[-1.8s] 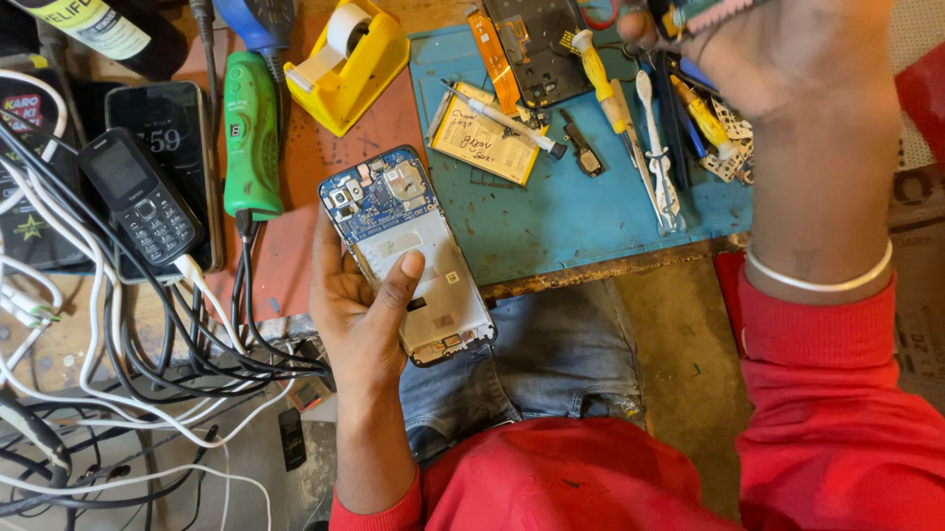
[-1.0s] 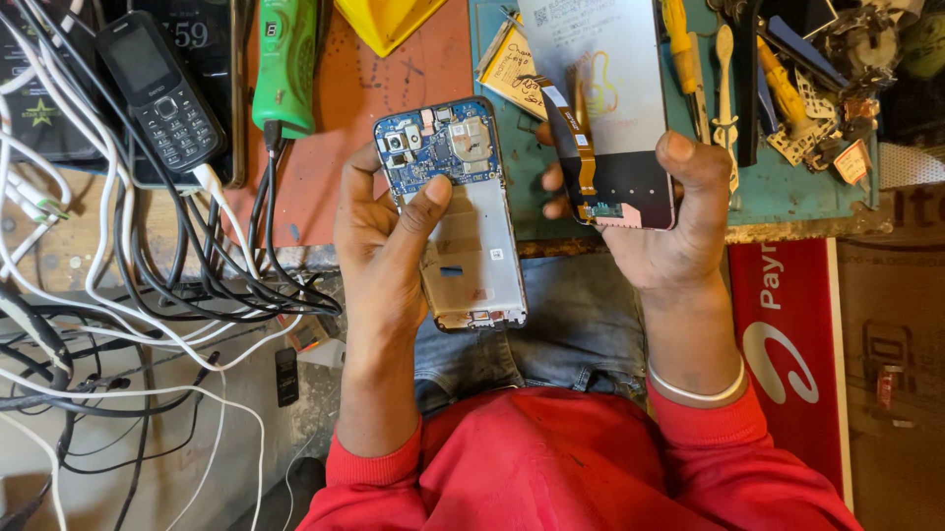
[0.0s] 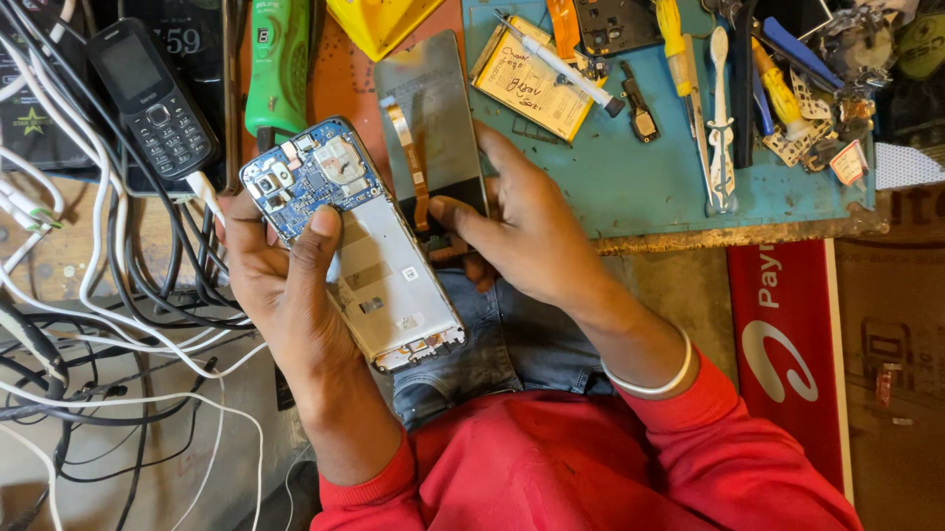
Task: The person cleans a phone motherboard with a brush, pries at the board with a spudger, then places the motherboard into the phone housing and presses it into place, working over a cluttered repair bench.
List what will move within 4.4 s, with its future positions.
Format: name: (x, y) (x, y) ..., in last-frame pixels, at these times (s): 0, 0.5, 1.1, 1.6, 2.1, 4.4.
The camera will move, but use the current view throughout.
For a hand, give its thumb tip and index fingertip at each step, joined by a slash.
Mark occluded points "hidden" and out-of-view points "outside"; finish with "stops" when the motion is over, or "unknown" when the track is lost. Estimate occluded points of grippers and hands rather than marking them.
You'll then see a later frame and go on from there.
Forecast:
opened phone housing with blue motherboard: (353, 245) (359, 241) (389, 232) (424, 190) (431, 190) (441, 184)
phone display panel with orange flex cable: (433, 140) (439, 135) outside outside hidden outside
left hand: (332, 207)/(289, 184) (338, 206)/(293, 169) (374, 197)/(339, 149) (405, 146)/(377, 97) (417, 147)/(382, 96) (429, 147)/(390, 96)
right hand: (437, 209)/(445, 131) (457, 197)/(496, 87) outside outside unknown

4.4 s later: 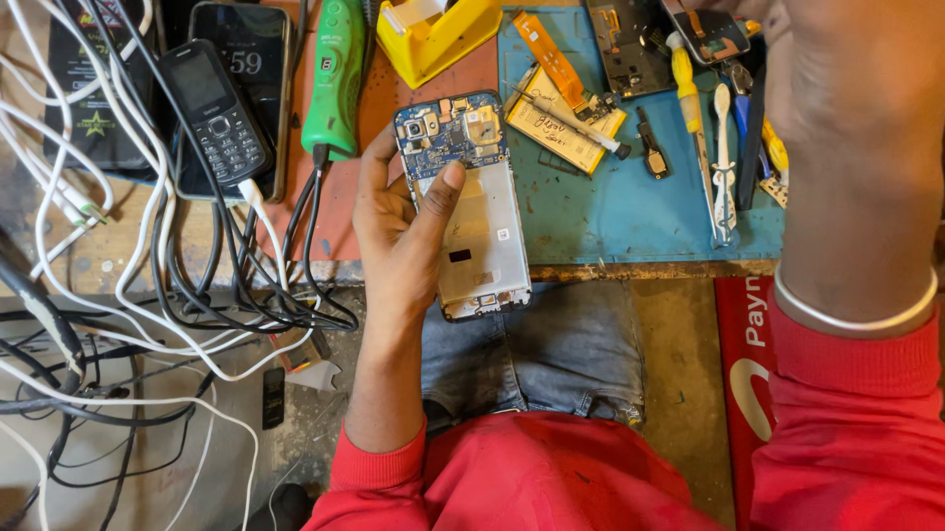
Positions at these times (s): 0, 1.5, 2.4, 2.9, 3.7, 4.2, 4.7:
thin black antenna wire: hidden (554, 198) (599, 196) (597, 201) (534, 228) (544, 219) (557, 226)
left hand: (457, 170)/(422, 122) (469, 186)/(467, 169) (458, 178)/(453, 159) (458, 176)/(454, 154) (455, 174)/(448, 150) (463, 180)/(455, 151) (471, 184)/(465, 155)
right hand: outside (582, 209)/(568, 183) (627, 209)/(630, 175) (653, 178)/(640, 151) (565, 200)/(559, 175) (555, 213)/(548, 187) (549, 226)/(527, 220)

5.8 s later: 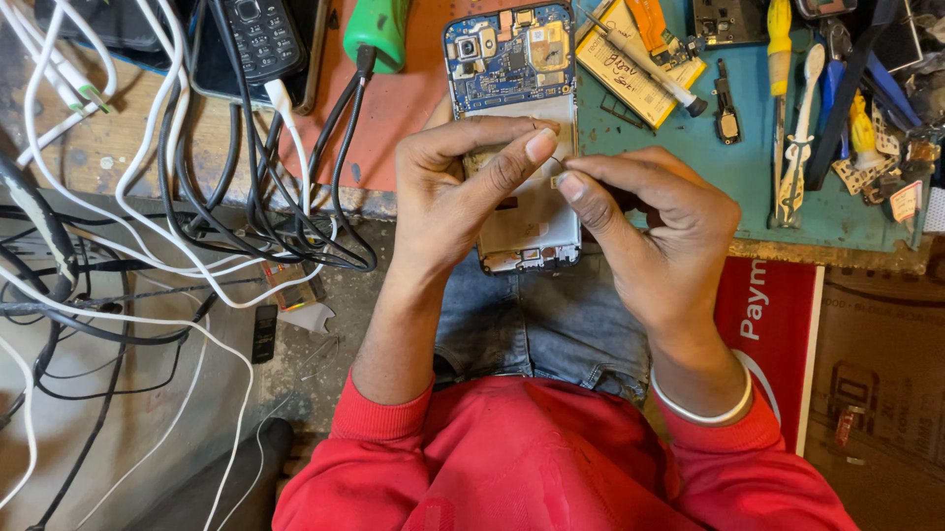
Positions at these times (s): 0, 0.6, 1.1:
opened phone housing with blue motherboard: (515, 139) (532, 156) (528, 189)
thin black antenna wire: (558, 161) (588, 150) (579, 163)
left hand: (533, 151)/(538, 135) (529, 146)/(432, 23) (537, 132)/(478, 115)
right hand: (571, 185)/(578, 171) (596, 139)/(601, 135) (587, 164)/(597, 158)

